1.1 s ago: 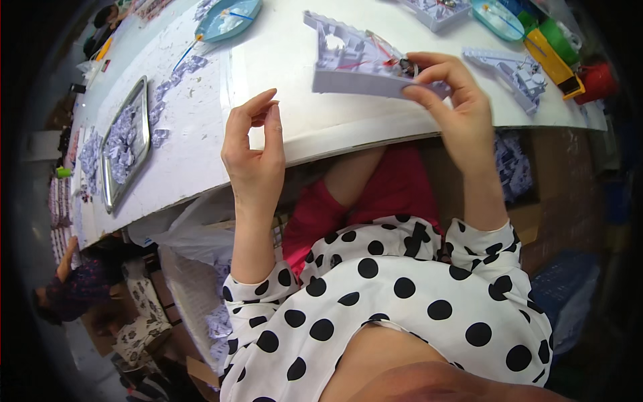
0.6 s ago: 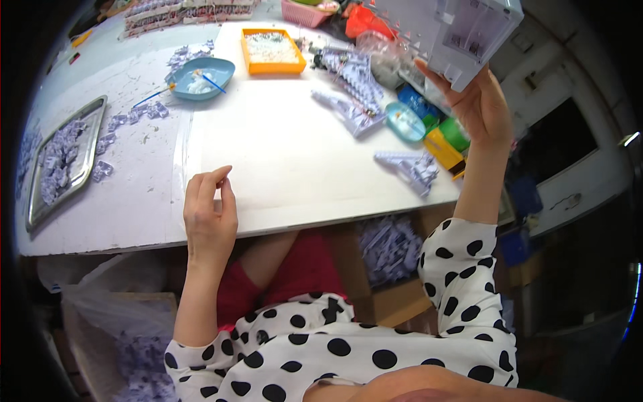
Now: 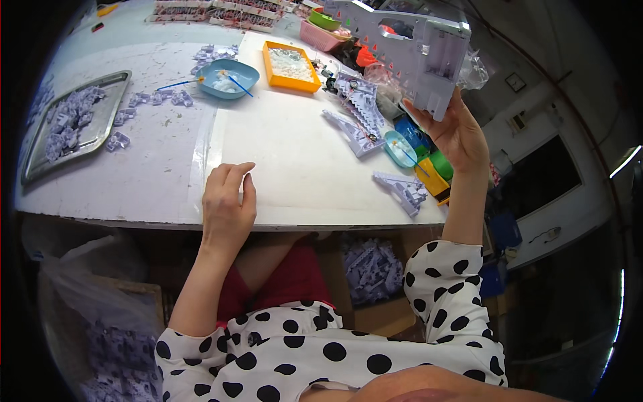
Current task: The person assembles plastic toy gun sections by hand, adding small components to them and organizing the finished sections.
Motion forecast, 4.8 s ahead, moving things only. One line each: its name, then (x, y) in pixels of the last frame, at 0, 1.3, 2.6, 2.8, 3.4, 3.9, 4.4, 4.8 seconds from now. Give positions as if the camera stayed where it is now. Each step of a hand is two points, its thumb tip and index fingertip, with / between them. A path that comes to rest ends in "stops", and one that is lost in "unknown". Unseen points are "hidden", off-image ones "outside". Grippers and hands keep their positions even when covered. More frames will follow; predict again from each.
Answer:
lavender toy gun shell with wiring: (414, 52) (309, 184) (320, 183) (320, 183) (303, 182) (326, 169) stops
small grey motor with blue cap: hidden hidden (297, 191) (295, 180) (266, 167) (263, 186) (255, 194) (247, 208)
small round black speaker: hidden (308, 204) (314, 191) (311, 186) (297, 200) hidden hidden hidden
left hand: (244, 176)/(249, 165) (276, 181)/(279, 171) (301, 173)/(295, 177) (304, 164)/(299, 173) (275, 180)/(267, 157) (251, 180)/(254, 179) (239, 178)/(240, 182) (176, 104)/(169, 90)
right hand: (461, 91)/(435, 78) (312, 215)/(324, 206) (316, 203)/(329, 175) (302, 198)/(312, 164) (305, 201)/(303, 181) (272, 194)/(270, 176) (264, 201)/(260, 182) (255, 212)/(254, 205)

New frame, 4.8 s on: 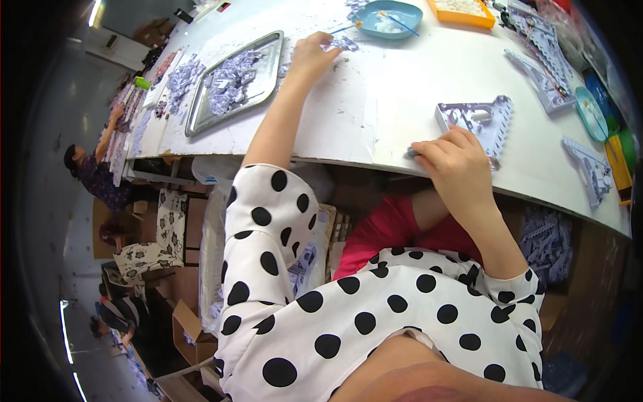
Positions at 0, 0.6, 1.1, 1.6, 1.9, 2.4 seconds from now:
small grey motor with blue cap: (413, 153) (424, 119) (424, 146) (415, 137) stops
small lavender plastic motor housing: hidden (402, 126) (413, 151) (405, 143) stops
left hand: (337, 50)/(326, 39) (397, 135)/(393, 106) (415, 165)/(408, 137) (372, 139)/(368, 115) (249, 92)/(245, 85) (283, 83)/(277, 67)
right hand: (421, 158)/(419, 150) (432, 130)/(436, 119) (438, 152)/(437, 139) (435, 147)/(428, 135) stops

